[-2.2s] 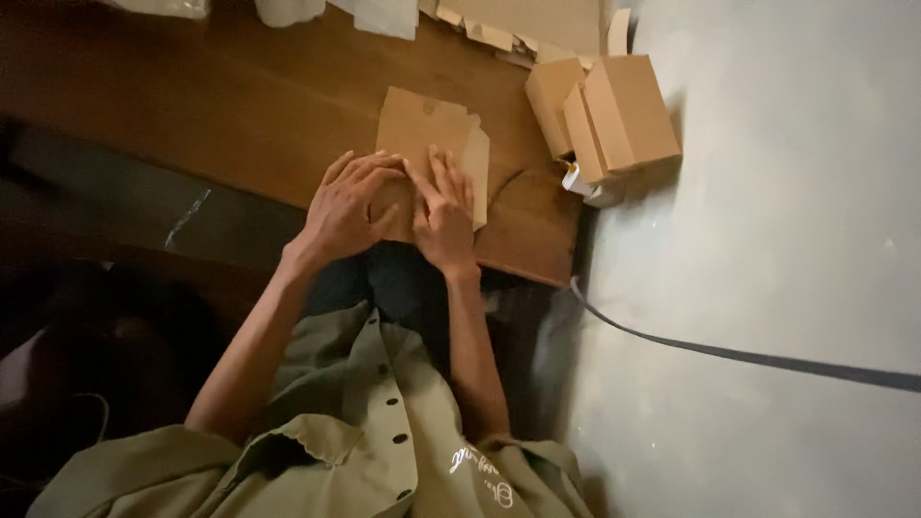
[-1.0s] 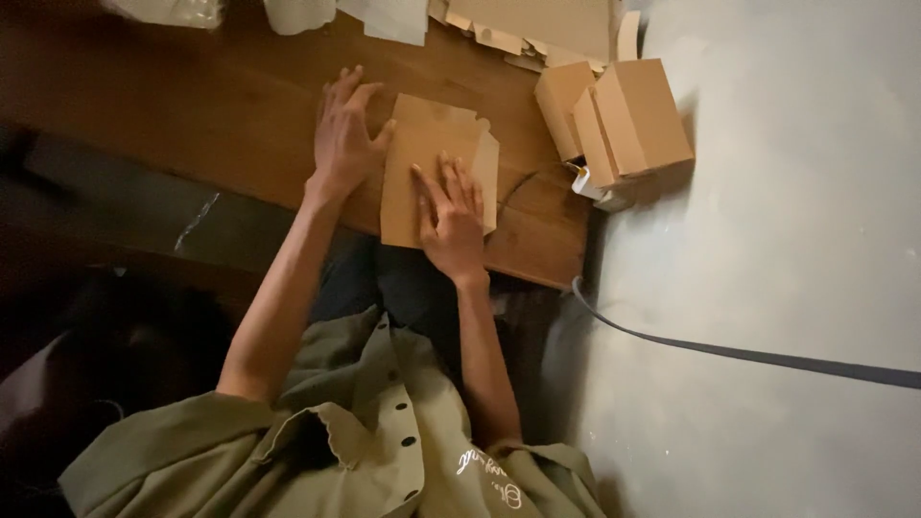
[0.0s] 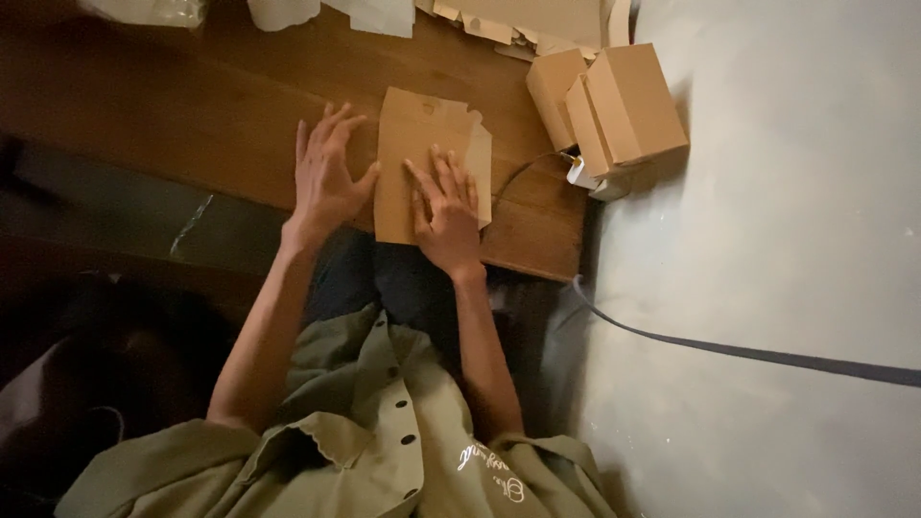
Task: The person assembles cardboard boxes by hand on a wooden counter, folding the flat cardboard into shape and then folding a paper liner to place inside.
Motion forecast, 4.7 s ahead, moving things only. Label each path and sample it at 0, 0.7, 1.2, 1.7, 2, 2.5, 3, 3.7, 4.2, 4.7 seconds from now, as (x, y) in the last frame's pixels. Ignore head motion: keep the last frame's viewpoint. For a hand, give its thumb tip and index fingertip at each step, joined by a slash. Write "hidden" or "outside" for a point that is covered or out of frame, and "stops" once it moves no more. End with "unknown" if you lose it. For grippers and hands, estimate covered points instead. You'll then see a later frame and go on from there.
brown cardboard box blank: (430, 167) (431, 165) (431, 165) (430, 166) (430, 166) (430, 164) (410, 164) (402, 157) (409, 155) (360, 152)
left hand: (376, 170)/(364, 118) (376, 187)/(375, 140) (380, 195)/(377, 149) (380, 119)/(383, 83) (377, 127)/(377, 88) (376, 173)/(372, 129) (457, 204)/(442, 144) (387, 154)/(362, 82) (368, 139)/(351, 91) (339, 171)/(337, 138)
right hand: (415, 193)/(403, 163) (415, 193)/(404, 163) (415, 192)/(405, 162) (410, 193)/(405, 161) (408, 191)/(405, 161) (419, 190)/(414, 163) (464, 187)/(473, 161) (425, 199)/(430, 171) (441, 204)/(441, 168) (446, 203)/(435, 173)

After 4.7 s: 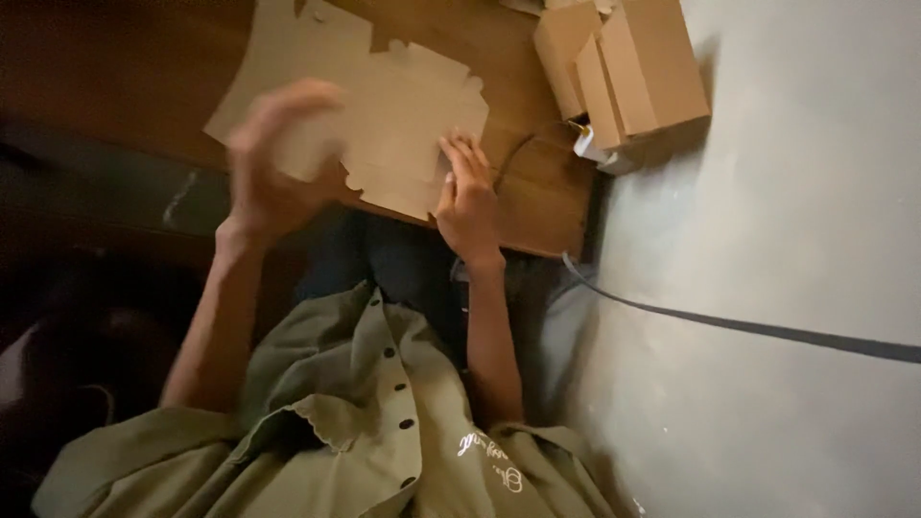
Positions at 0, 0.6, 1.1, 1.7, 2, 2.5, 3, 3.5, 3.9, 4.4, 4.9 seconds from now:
brown cardboard box blank: (360, 115) (349, 102) (348, 81) (345, 73) (349, 74) (351, 82) (353, 83) (347, 78) stops
left hand: (337, 139)/(334, 101) (411, 221)/(418, 201) (406, 107)/(409, 117) (396, 107)/(413, 97) (412, 109)/(417, 94) (424, 127)/(428, 119) (432, 131)/(437, 122) (431, 126)/(436, 119) (432, 132)/(437, 125) (428, 133)/(431, 111) (419, 118)/(417, 111)
right hand: (452, 174)/(441, 140) (475, 169)/(454, 146) (468, 126)/(445, 112) (480, 140)/(454, 127) (441, 127)/(451, 134) (437, 138)/(446, 144) (443, 143)/(442, 134) (434, 135)/(444, 134) (437, 136)/(432, 132) (441, 131)/(431, 131) (442, 127)/(447, 133)

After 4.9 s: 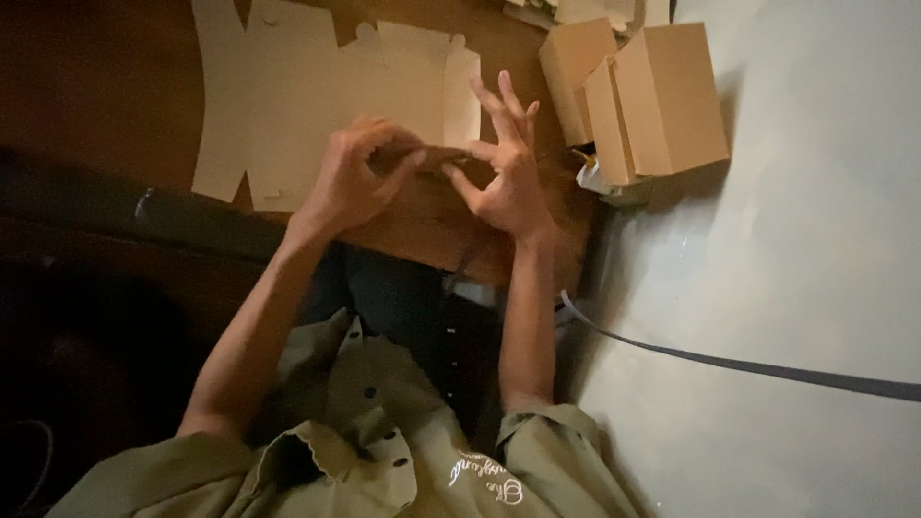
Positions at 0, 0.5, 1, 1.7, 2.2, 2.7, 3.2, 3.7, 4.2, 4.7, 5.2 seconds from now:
brown cardboard box blank: (340, 109) (338, 111) (336, 110) (348, 107) (338, 104) (346, 94) (348, 110) (348, 109) (349, 104) (348, 102) (353, 90)
left hand: (421, 158)/(419, 149) (423, 158)/(424, 150) (424, 166)/(416, 161) (386, 215)/(385, 173) (376, 182)/(381, 167) (388, 163)/(386, 152) (401, 156)/(385, 148) (392, 161)/(402, 128) (402, 172)/(409, 141) (397, 176)/(426, 124) (387, 167)/(431, 127)
right hand: (446, 167)/(451, 173) (438, 167)/(449, 173) (432, 175)/(437, 171) (444, 160)/(463, 168) (435, 171)/(432, 163) (430, 144)/(432, 149) (434, 139)/(431, 154) (430, 146)/(429, 160) (417, 162)/(413, 157) (411, 177)/(416, 169) (424, 179)/(425, 174)

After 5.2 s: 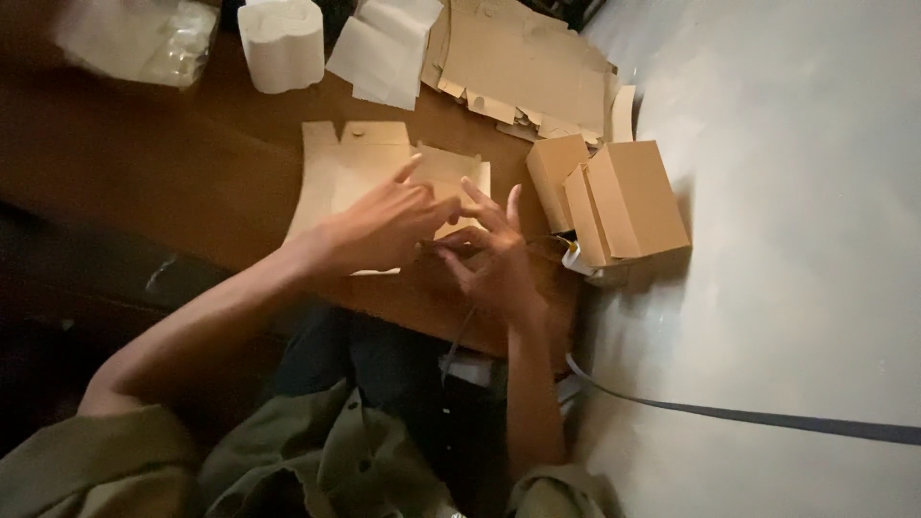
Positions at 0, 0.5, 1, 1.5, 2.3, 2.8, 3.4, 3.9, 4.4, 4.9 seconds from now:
brown cardboard box blank: (389, 184) (435, 169) (439, 156) (467, 143) (499, 127) (480, 149) (447, 163) (428, 156) (435, 176) (452, 172)
left hand: (410, 243)/(447, 213) (451, 200)/(483, 177) (466, 219)/(473, 184) (458, 171)/(468, 161) (445, 123)/(440, 115) (397, 48)/(409, 49) (403, 244)/(383, 225) (389, 239)/(385, 232) (379, 222)/(371, 221) (401, 202)/(400, 174)
right hand: (440, 253)/(441, 249) (472, 213)/(482, 203) (471, 219)/(482, 204) (542, 158)/(558, 116) (564, 183)/(627, 147) (460, 254)/(440, 206) (408, 239)/(407, 226) (427, 249)/(397, 232) (411, 242)/(406, 225) (432, 209)/(424, 188)

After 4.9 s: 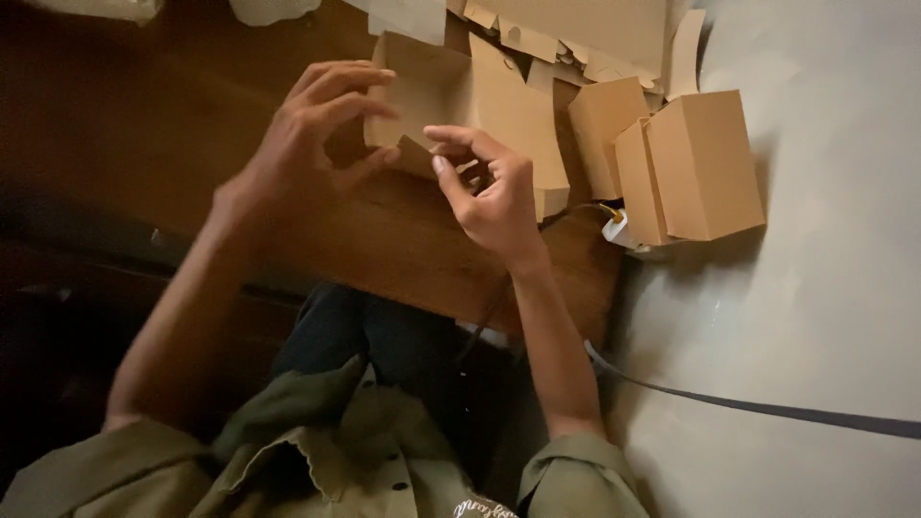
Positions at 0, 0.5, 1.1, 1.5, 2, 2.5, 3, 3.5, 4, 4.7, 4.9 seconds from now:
brown cardboard box blank: (460, 115) (476, 104) (478, 105) (483, 110) (490, 114) (488, 115) (486, 111) stops
left hand: (400, 151)/(398, 117) (407, 153)/(417, 149) (421, 148)/(428, 152) (422, 155)/(412, 152) (432, 172)/(420, 162) (430, 177)/(428, 170) (434, 142)/(443, 123) (439, 123)/(433, 109) (464, 145)/(447, 147) (462, 152)/(453, 153) (466, 138)/(450, 139)
right hand: (436, 160)/(427, 135) (449, 148)/(445, 123) (460, 143)/(458, 128) (455, 151)/(448, 127) (452, 160)/(440, 131) (438, 168)/(438, 127) (520, 139)/(508, 111) (490, 149)/(497, 146) (487, 148)/(498, 161) (478, 165)/(488, 175) (480, 140)/(493, 151)

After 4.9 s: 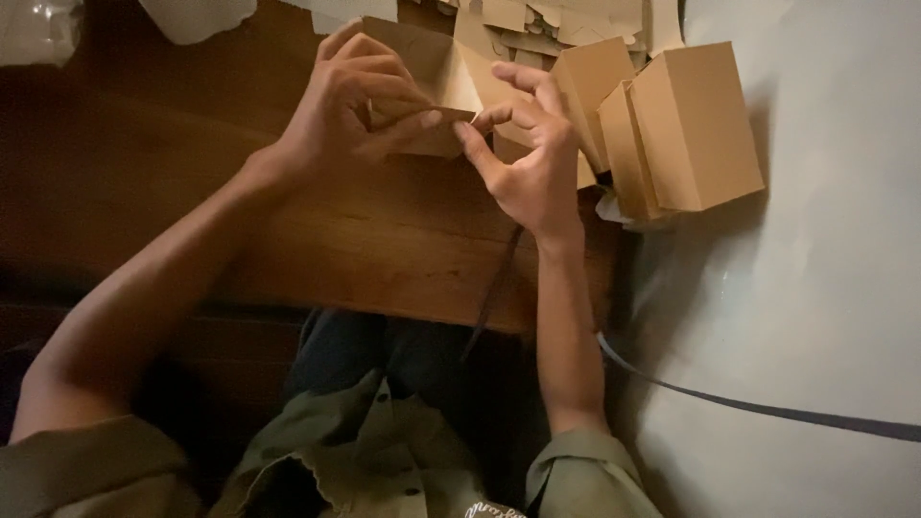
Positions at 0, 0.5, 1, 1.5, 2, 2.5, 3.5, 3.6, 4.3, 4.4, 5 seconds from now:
brown cardboard box blank: (455, 92) (455, 97) (456, 94) (463, 89) (461, 96) (465, 89) (466, 97) (467, 97) (450, 141) (420, 137) (422, 145)
left hand: (442, 125)/(426, 128) (447, 131)/(419, 140) (437, 150)/(431, 148) (431, 157)/(416, 154) (433, 166)/(416, 162) (424, 165)/(411, 155) (404, 173)/(400, 151) (390, 167)/(391, 156) (417, 65)/(404, 53) (380, 23)/(378, 19) (395, 85)/(355, 39)
right hand: (457, 126)/(472, 135) (456, 144)/(471, 154) (446, 152)/(461, 143) (448, 169)/(453, 165) (437, 179)/(448, 177) (448, 174)/(453, 183) (437, 175)/(450, 173) (441, 175)/(451, 173) (470, 225)/(439, 224) (462, 212)/(463, 232) (505, 156)/(474, 138)

